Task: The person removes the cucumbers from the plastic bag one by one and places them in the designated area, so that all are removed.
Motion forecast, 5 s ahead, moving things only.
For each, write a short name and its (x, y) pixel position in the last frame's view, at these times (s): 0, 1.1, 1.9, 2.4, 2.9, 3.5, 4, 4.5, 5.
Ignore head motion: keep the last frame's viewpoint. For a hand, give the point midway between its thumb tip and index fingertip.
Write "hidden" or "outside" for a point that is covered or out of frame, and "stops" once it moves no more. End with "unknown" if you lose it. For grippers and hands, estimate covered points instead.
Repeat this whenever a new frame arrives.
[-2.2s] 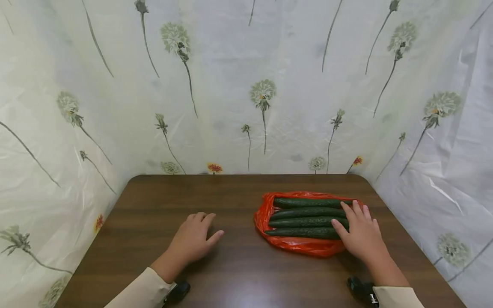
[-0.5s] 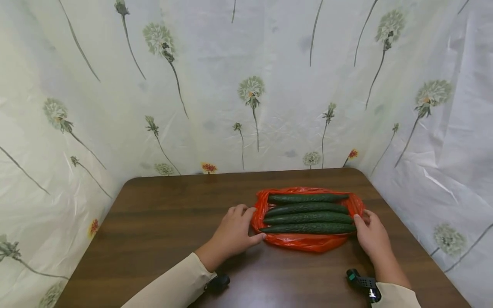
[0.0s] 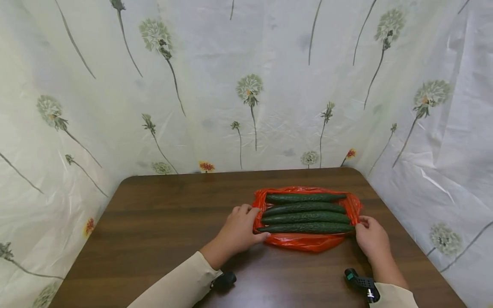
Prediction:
left hand: (274, 219) (296, 219) (305, 219) (313, 218) (318, 221) stops

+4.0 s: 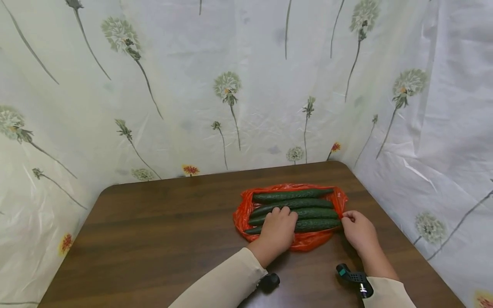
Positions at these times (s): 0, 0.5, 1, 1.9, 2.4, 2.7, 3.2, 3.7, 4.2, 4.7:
long green cucumber: (297, 225) (297, 225) (296, 225) (294, 221) (300, 217) (303, 215) (287, 212) (268, 209) (253, 212) (242, 213)
left hand: (302, 222) (302, 221) (302, 221) (300, 219) (304, 215) (306, 214) (291, 212) (272, 210) (259, 210) (248, 211)

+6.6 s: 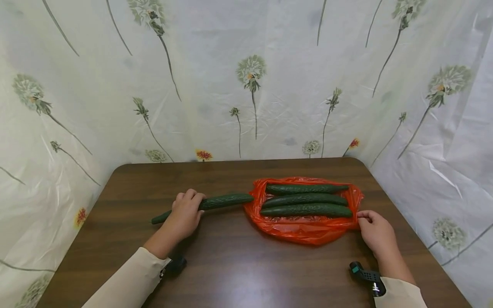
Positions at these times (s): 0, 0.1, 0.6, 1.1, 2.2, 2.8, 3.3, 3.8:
long green cucumber: (204, 204) (203, 204) (190, 201) (186, 200) stops
left hand: (217, 203) (215, 203) (205, 200) (199, 198) (200, 198) (206, 196) (218, 192) (235, 195)

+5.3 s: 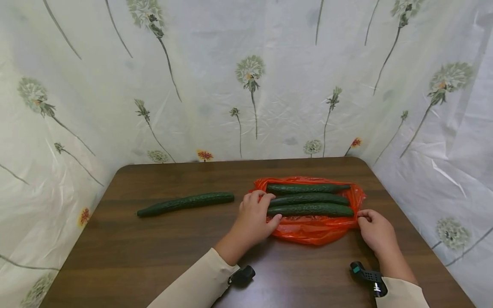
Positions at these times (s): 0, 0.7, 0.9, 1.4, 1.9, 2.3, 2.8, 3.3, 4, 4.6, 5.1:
left hand: (286, 204) (298, 205) (302, 206) (310, 207) (319, 204) (321, 204) (323, 207) stops

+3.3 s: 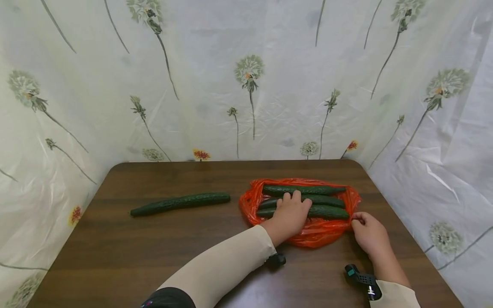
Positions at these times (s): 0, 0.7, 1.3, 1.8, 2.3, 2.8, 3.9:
long green cucumber: (304, 210) (304, 211) (305, 211) (309, 208) (306, 206) (297, 206) (262, 203)
left hand: (314, 209) (313, 209) (313, 210) (316, 210) (311, 208) (305, 213) (270, 201)

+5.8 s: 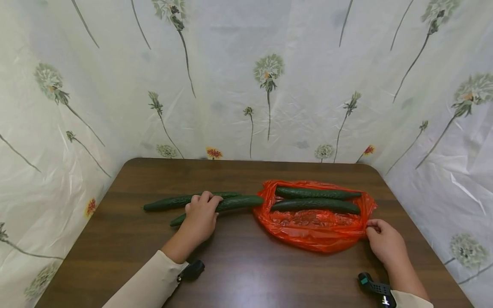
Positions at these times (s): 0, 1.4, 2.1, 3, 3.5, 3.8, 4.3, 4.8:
long green cucumber: (218, 205) (203, 208) stops
left hand: (232, 204) (218, 207) (216, 204) (218, 202) (226, 196) (238, 193) (261, 193) (282, 195)

